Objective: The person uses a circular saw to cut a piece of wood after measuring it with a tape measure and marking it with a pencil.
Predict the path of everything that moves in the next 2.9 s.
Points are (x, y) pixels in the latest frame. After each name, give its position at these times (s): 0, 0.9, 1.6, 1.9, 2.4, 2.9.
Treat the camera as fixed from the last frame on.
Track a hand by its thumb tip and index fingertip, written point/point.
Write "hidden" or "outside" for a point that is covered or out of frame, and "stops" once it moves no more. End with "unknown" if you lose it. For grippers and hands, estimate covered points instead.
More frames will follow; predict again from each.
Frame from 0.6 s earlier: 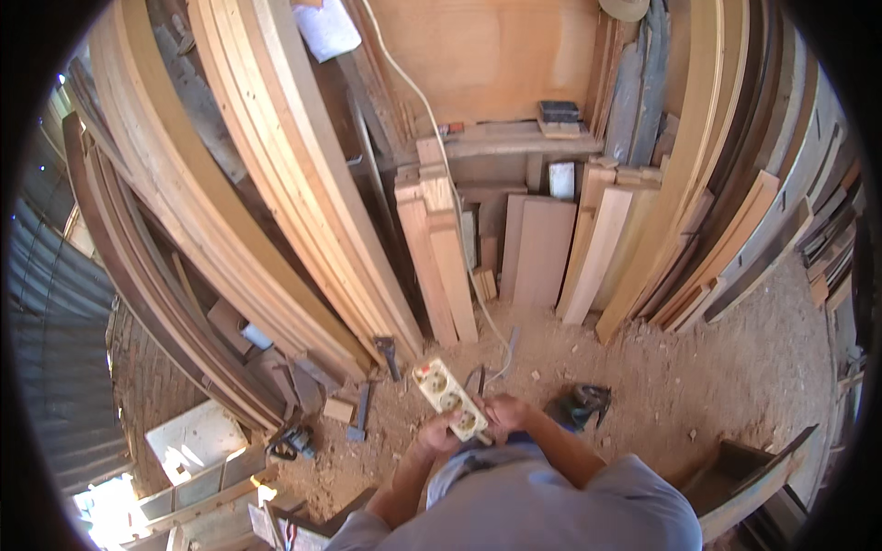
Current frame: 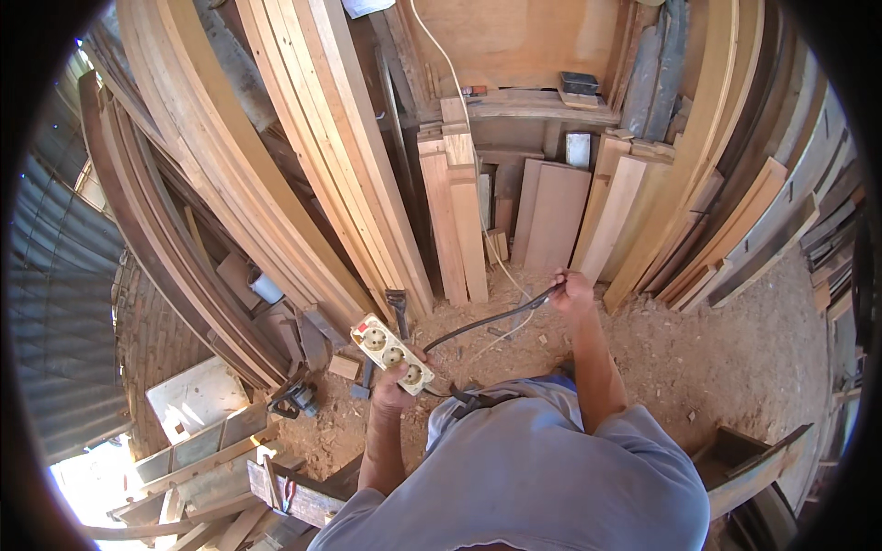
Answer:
white three-socket power strip: (391, 354) (419, 309) (398, 306) (398, 292) (340, 307) (355, 317)
black power cord with plug: (489, 320) (462, 360) (470, 333) (472, 332) (463, 350) (493, 360)
left hand: (401, 368)/(418, 355) (436, 322)/(440, 299) (399, 301)/(430, 302) (392, 284)/(428, 278) (335, 299)/(360, 293) (364, 317)/(372, 314)
right hand: (560, 267)/(559, 269) (453, 324)/(446, 330) (488, 339)/(479, 332) (454, 398)/(447, 397) (539, 366)/(543, 363) (604, 300)/(598, 292)

